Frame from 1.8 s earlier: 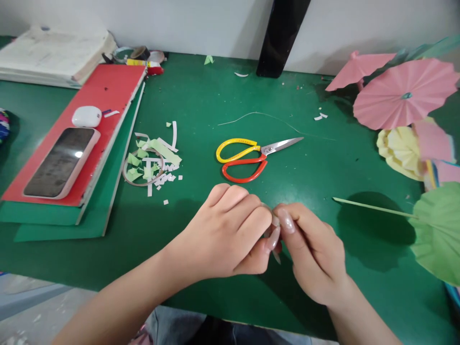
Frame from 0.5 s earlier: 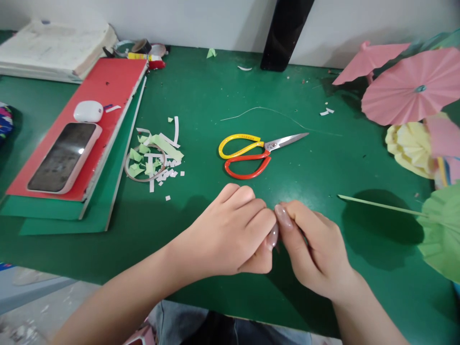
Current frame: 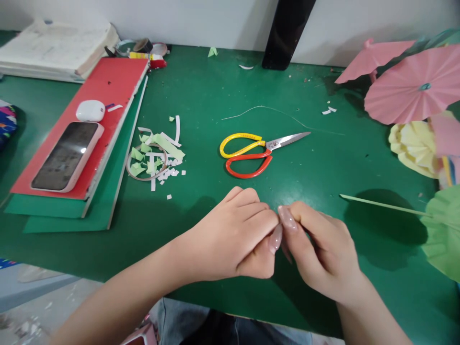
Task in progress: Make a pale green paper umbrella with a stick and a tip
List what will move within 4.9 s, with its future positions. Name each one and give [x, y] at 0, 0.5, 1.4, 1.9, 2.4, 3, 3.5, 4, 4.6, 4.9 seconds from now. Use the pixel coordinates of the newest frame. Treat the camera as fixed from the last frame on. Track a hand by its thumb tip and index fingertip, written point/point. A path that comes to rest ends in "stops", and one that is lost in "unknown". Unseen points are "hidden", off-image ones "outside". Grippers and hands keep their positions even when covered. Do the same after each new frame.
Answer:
pale green paper umbrella: [443, 228] [443, 228] [443, 228] [443, 228] [443, 228] [443, 228] [443, 228] outside hidden hidden
pale green paper strip: [280, 218] [280, 224] [301, 221] [355, 201] [418, 260] outside [354, 191] [316, 222] [345, 256] [365, 278]
white tape backing strip: hidden hidden [279, 216] [193, 155] hidden hidden hidden hidden hidden hidden
left hand: [267, 226]/[260, 248] [265, 231]/[264, 251] [270, 221]/[256, 253] [174, 155]/[175, 182] [230, 235]/[213, 219] unknown
right hand: [278, 217]/[286, 246] [280, 220]/[291, 251] [307, 204]/[323, 247] [455, 181]/[434, 229] outside outside/[456, 342] unknown

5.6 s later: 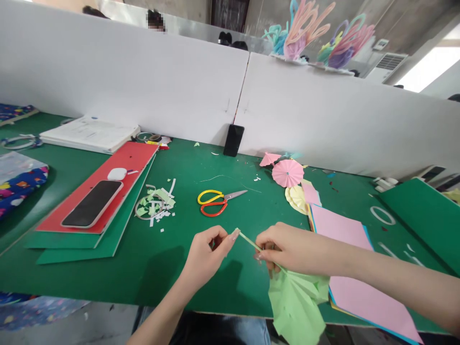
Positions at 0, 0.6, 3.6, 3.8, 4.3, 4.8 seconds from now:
pale green paper umbrella: [296, 299] [299, 294] hidden [311, 331] [316, 331] [309, 328]
pale green paper strip: [236, 232] [240, 236] [256, 279] [256, 318] [235, 309] [238, 275]
left hand: [237, 231]/[222, 251] [239, 232]/[225, 255] [257, 297]/[256, 293] [255, 299]/[260, 293] [262, 340]/[260, 304] [226, 285]/[228, 279]
right hand: [259, 255]/[273, 267] [278, 254]/[274, 261] unknown

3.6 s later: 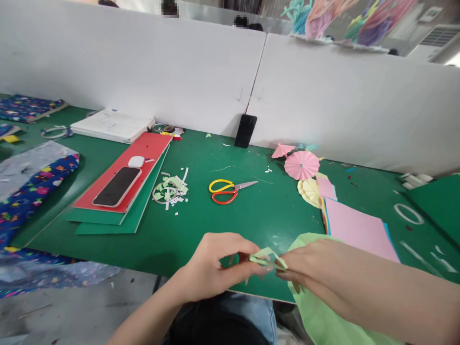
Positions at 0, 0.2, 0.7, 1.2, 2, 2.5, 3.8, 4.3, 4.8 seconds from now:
pale green paper umbrella: hidden [317, 309] [322, 309] [315, 307] [321, 304] [320, 294] [313, 293] [316, 298] hidden
pale green paper strip: [264, 255] [264, 286] [245, 275] [248, 249] [250, 228] [251, 238] [247, 238] [249, 240] hidden
left hand: [265, 269]/[265, 267] [263, 272]/[268, 266] [269, 302]/[269, 273] [236, 256]/[239, 251] [224, 221]/[223, 223] [255, 252]/[258, 240] [245, 256]/[251, 261] [245, 248]/[255, 243] [230, 238]/[245, 220]

